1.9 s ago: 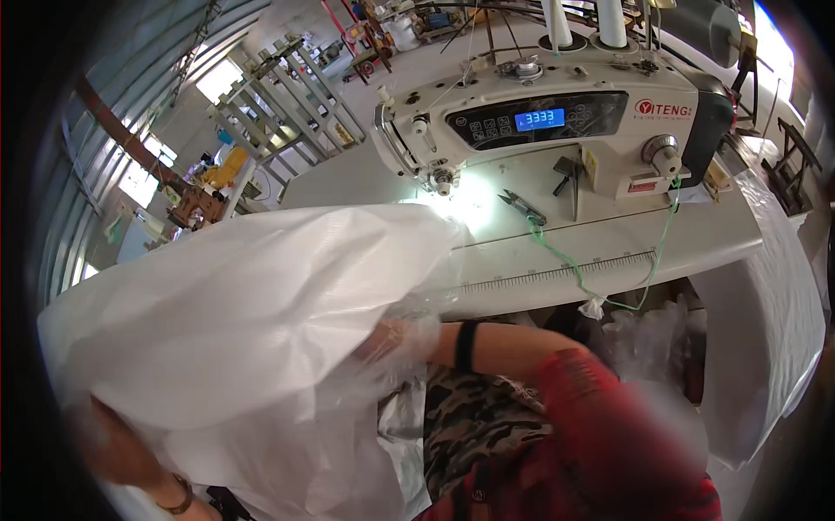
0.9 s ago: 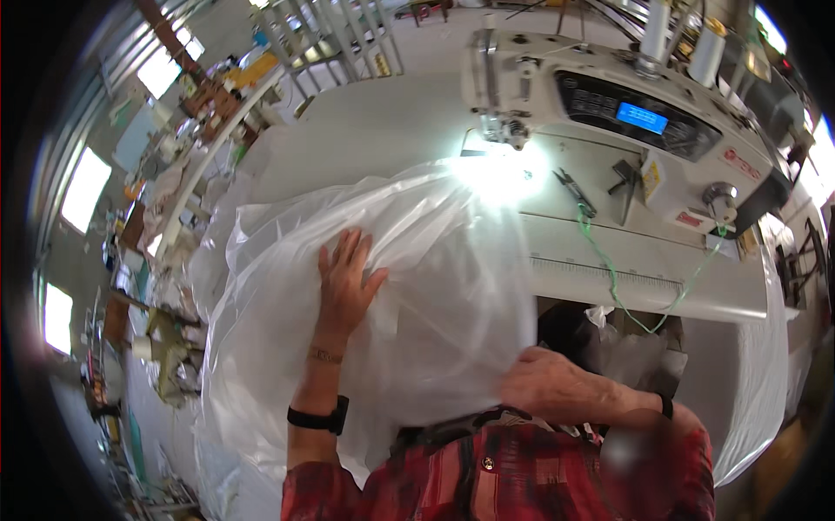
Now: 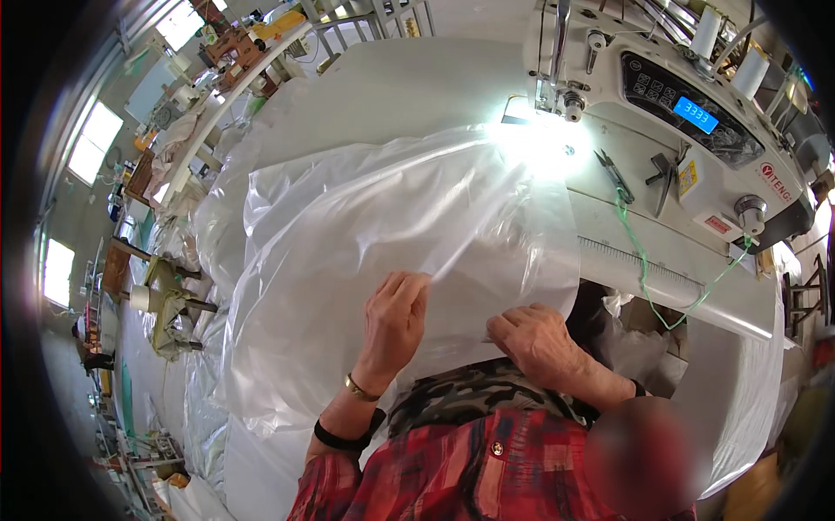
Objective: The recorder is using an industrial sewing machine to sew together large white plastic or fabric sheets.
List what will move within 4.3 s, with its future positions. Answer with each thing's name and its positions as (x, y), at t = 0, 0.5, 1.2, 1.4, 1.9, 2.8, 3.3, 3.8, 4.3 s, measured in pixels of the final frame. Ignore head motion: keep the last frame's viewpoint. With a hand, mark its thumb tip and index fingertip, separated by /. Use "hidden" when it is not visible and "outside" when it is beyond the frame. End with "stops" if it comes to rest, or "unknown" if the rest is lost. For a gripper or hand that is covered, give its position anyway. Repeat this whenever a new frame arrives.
large white plastic sheet: (385, 267) (398, 272) (416, 249) (415, 248) (417, 260) (408, 242) (402, 248) (417, 265) (419, 245)
left hand: (428, 296)/(429, 280) (470, 318)/(472, 307) (430, 265)/(431, 261) (459, 288)/(463, 284) (509, 316)/(506, 314) (471, 301)/(466, 297) (462, 319)/(460, 322) (498, 185)/(502, 176) (468, 134)/(458, 128)
right hand: (496, 341)/(497, 328) (459, 371)/(469, 361) (456, 262)/(459, 233) (454, 311)/(447, 290) (540, 311)/(541, 306) (485, 286)/(485, 271) (483, 291)/(477, 273) (505, 258)/(511, 245) (507, 262)/(513, 250)

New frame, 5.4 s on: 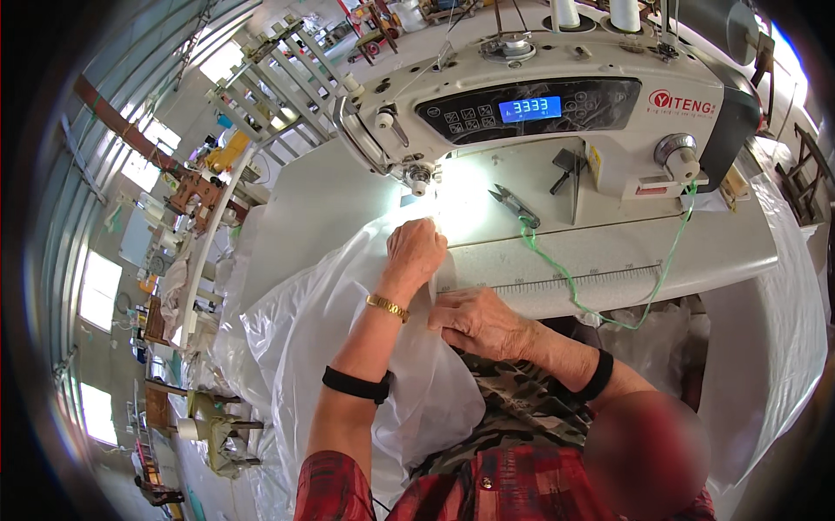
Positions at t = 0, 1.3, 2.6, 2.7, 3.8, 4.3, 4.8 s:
left hand: (433, 236)/(425, 243) (438, 235)/(443, 227) (436, 232)/(436, 224) (436, 232)/(436, 225) (439, 241)/(433, 232) (439, 236)/(437, 220) (436, 234)/(436, 214)
right hand: (445, 331)/(442, 323) (441, 208)/(449, 211) (455, 224)/(456, 216) (455, 225)/(456, 217) (456, 230)/(460, 227) (462, 225)/(464, 224) (463, 226)/(466, 228)

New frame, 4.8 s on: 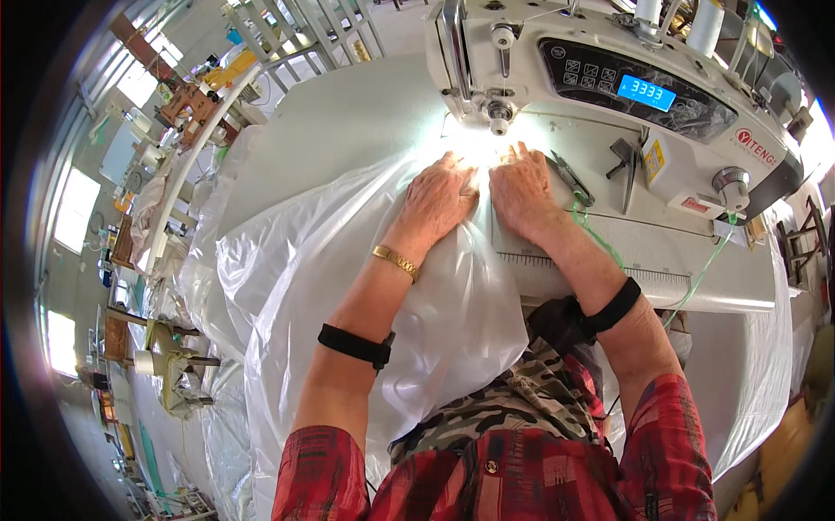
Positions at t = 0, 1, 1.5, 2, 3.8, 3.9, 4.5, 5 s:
large white plastic sheet: (365, 300) (360, 323) (361, 330) (356, 341) (346, 351) (347, 351) (346, 338) (324, 280)
left hand: (472, 185)/(474, 164) (427, 398)/(412, 376) (410, 409)/(409, 399) (428, 413)/(418, 401) (470, 400)/(470, 396) (473, 400)/(473, 395) (422, 392)/(421, 393) (374, 399)/(388, 385)
right hand: (499, 185)/(500, 188) (507, 360)/(505, 340) (504, 382)/(503, 377) (528, 387)/(539, 375) (492, 409)/(497, 408) (487, 413)/(491, 412) (487, 376)/(494, 356) (358, 359)/(357, 350)

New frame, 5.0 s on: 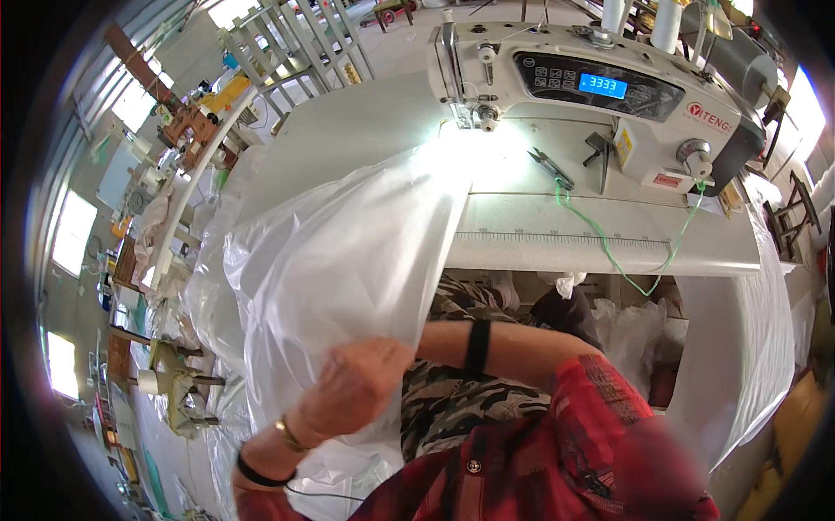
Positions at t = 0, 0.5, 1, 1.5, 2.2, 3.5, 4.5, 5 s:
large white plastic sheet: (339, 274) (343, 308) (338, 318) (332, 314) (333, 307) (331, 304) (358, 293) (351, 271)
left hand: (393, 368)/(406, 353) (424, 367)/(424, 361) (425, 370)/(421, 342) (430, 351)/(417, 340) (408, 346)/(405, 328) (413, 338)/(410, 318) (463, 352)/(470, 338) (458, 310)/(454, 307)
right hand: (370, 354)/(368, 347) (445, 287)/(444, 278) (448, 272)/(448, 265) (443, 306)/(447, 286) (445, 272)/(455, 251) (461, 216)/(475, 191) (472, 199)/(483, 174) (466, 209)/(479, 175)

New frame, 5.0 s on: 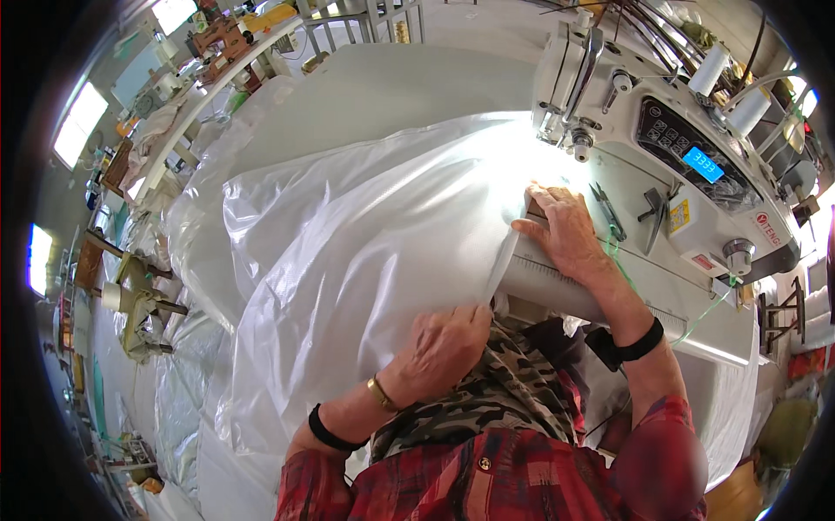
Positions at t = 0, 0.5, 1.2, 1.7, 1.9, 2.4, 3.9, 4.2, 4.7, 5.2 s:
large white plastic sheet: (365, 254) (364, 225) (364, 250) (364, 255) (366, 251) (377, 249) (400, 260) (423, 259) (399, 266) (400, 258)
left hand: (474, 330)/(472, 327) (526, 219)/(523, 219) (412, 363)/(401, 346) (309, 395)/(312, 384) (284, 352)/(295, 350) (278, 345)/(281, 344) (393, 323)/(392, 317) (427, 328)/(413, 303) (519, 266)/(507, 243) (501, 250)/(485, 241)
right hand: (512, 224)/(532, 190) (537, 215)/(531, 190) (547, 238)/(548, 223) (450, 340)/(453, 331) (438, 327)/(435, 321) (421, 335)/(422, 332) (446, 317)/(446, 326) (469, 311)/(465, 312) (517, 330)/(535, 307) (575, 318)/(578, 302)

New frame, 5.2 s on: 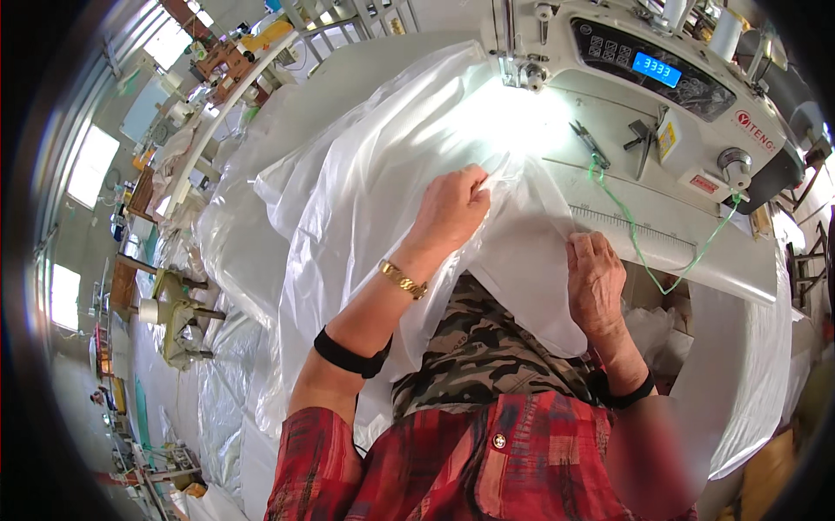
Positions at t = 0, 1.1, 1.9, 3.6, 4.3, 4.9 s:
large white plastic sheet: (398, 208) (389, 196) (388, 194) (362, 210) (367, 218) (382, 183)
left hand: (489, 190)/(473, 184) (495, 178)/(483, 191) (474, 184)/(468, 194) (474, 220)/(459, 210) (464, 221)/(468, 199) (480, 216)/(483, 209)
right hand: (575, 251)/(574, 234) (508, 230)/(509, 237) (495, 263)/(519, 231) (487, 207)/(476, 205) (489, 182)/(490, 167) (500, 156)/(512, 147)

